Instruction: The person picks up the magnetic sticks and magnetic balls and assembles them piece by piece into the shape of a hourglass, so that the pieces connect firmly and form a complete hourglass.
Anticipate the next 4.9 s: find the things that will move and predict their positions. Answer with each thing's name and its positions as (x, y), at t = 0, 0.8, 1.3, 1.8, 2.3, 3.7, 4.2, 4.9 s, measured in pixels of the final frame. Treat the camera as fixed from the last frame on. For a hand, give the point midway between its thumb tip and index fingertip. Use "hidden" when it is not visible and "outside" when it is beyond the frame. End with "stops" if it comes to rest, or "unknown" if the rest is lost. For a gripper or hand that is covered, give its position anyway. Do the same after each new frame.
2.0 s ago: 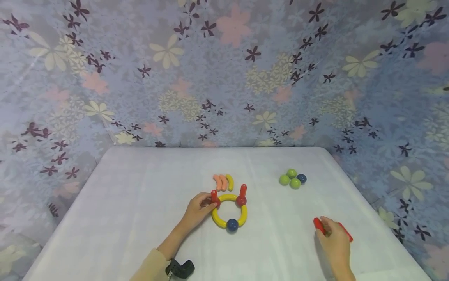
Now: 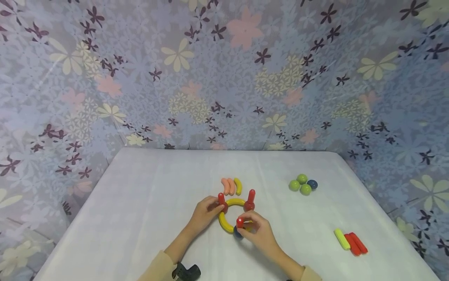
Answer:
red magnetic stick: (221, 199) (221, 199) (221, 199) (222, 200) (217, 209) (218, 217) (220, 217) (226, 216)
red magnetic stick: (251, 196) (251, 196) (251, 196) (251, 195) (241, 193) (237, 193) stops
red magnetic stick: (240, 224) (242, 224) (242, 226) (242, 225) (247, 224) (251, 224) (251, 224) (244, 216)
green magnetic ball: (306, 190) (306, 190) (306, 190) (305, 189) (307, 191) (255, 214) (255, 213) (239, 206)
left hand: (231, 203) (231, 204) (231, 206) (230, 207) (227, 215) (230, 221) (227, 216) (235, 215)
right hand: (243, 222) (246, 221) (264, 208) (311, 185) (310, 187) (259, 213) (258, 215) (246, 213)

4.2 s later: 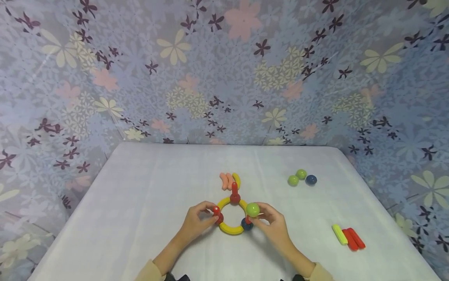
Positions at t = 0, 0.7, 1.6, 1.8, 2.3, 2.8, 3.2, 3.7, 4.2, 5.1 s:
red magnetic stick: (217, 212) (224, 211) (227, 214) stops
red magnetic stick: (249, 219) (242, 211) (242, 213) stops
green magnetic ball: (253, 209) (236, 202) stops
left hand: (225, 211) (233, 210) (232, 195) (236, 191) (240, 195) (241, 201) (239, 201) (229, 205) (227, 215) (228, 216)
right hand: (255, 210) (244, 209) (246, 211) (245, 212) (245, 212) (246, 211) (246, 211) (261, 209) (327, 217) (341, 228)

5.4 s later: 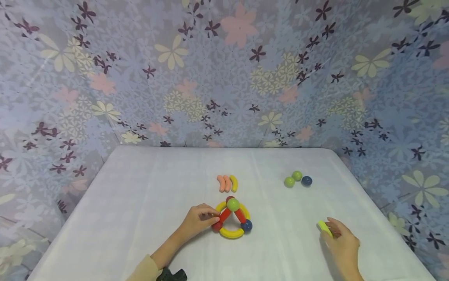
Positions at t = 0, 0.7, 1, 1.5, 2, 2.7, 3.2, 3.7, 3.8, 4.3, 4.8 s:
lime magnetic stick: (325, 229) (242, 186) (226, 192) stops
red magnetic stick: (352, 237) (352, 237) (352, 237) (352, 237) (352, 237) (351, 235) (350, 233) (304, 202) (285, 198) (239, 189) (237, 192)
right hand: (328, 222) (248, 183) (232, 187) (230, 192) (238, 191) (345, 216) (351, 227) (310, 195) (292, 192) (245, 183) (247, 182)

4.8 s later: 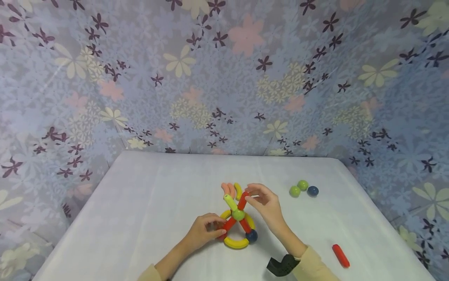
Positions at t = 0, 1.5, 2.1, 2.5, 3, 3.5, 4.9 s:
dark blue magnetic ball: (313, 191) (313, 185) (245, 176) (227, 184) (224, 189) stops
green magnetic ball: (295, 191) (295, 191) (295, 191) (295, 191) (295, 191) (295, 191) (263, 181)
left hand: (232, 224) (233, 226) (232, 225) (232, 225) (231, 218) (226, 186) (231, 193)
right hand: (252, 190) (315, 181) (252, 173) (231, 180) (228, 186) (256, 174) (267, 178)

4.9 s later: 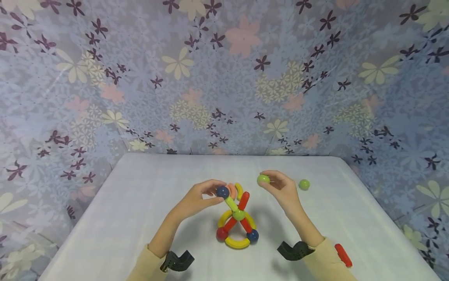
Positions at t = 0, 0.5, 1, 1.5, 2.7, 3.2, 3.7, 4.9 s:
dark blue magnetic ball: (222, 192) (222, 194) (221, 195) (221, 195) (220, 195) (219, 196) (218, 196) (223, 206)
green magnetic ball: (263, 180) (250, 189) (249, 189) (249, 189) (249, 189) (249, 189) (249, 189) (237, 182)
yellow curved magnetic stick: (239, 190) (239, 190) (239, 190) (239, 191) (242, 166) (231, 175) (232, 183) (223, 187)
right hand: (267, 178) (252, 187) (256, 175) (247, 185) (252, 168) (242, 174) (238, 179) (241, 180)

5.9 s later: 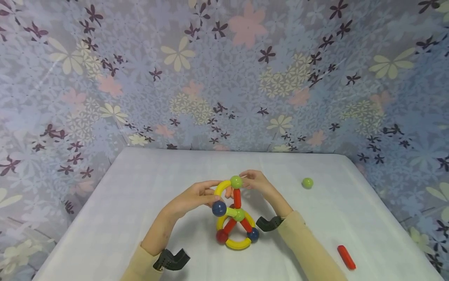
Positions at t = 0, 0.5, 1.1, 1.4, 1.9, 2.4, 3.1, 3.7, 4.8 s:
red magnetic stick: (347, 258) (347, 258) (347, 258) (347, 258) (330, 240) (267, 204) (248, 207) stops
right hand: (244, 176) (248, 178) (322, 209) (344, 237) (332, 230) (271, 198) (251, 202) (285, 178) (309, 177)

